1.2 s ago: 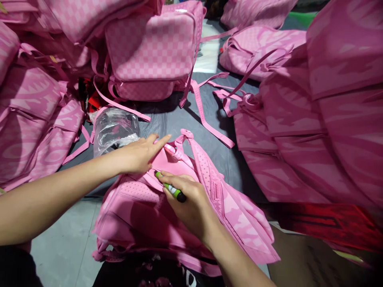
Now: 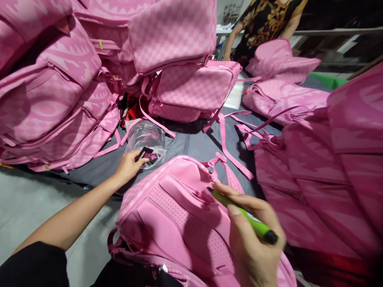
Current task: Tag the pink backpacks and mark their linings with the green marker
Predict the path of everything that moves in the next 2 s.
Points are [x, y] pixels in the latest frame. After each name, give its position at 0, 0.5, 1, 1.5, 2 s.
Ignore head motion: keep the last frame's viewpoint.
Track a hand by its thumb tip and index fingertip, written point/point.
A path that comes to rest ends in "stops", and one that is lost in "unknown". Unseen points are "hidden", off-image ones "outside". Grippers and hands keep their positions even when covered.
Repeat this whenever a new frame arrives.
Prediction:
green marker: [245, 217] [250, 236] [235, 206] [216, 201] [181, 189]
pink patterned backpack: [189, 223] [192, 238] [190, 232] [183, 229] [183, 228]
small black tag: [145, 153] [212, 199] [205, 188] [187, 191] hidden
left hand: [146, 158]/[144, 159] [202, 189]/[195, 192] [190, 190]/[196, 168] [172, 192]/[172, 159] [168, 191]/[169, 160]
right hand: [228, 204]/[229, 199] [230, 209]/[219, 197] [230, 204]/[216, 198] [201, 198]/[198, 201] [180, 191]/[181, 190]

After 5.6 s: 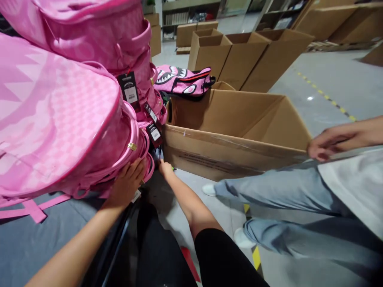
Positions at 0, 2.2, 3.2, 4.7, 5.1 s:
green marker: [172, 168] hidden hidden [59, 273] outside
pink patterned backpack: [54, 116] [54, 116] [54, 116] outside outside
left hand: [140, 180]/[149, 167] [117, 219]/[120, 209] [85, 233]/[80, 216] unknown

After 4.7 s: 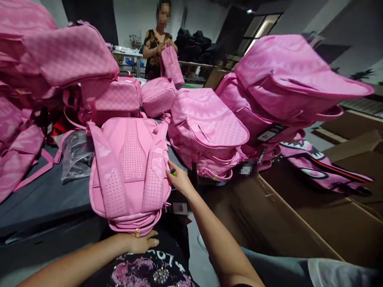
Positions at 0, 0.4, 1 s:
pink patterned backpack: [130, 171] [134, 166] [138, 167]
right hand: [167, 170]/[167, 160] [169, 170]/[165, 158] [171, 168]/[175, 171]

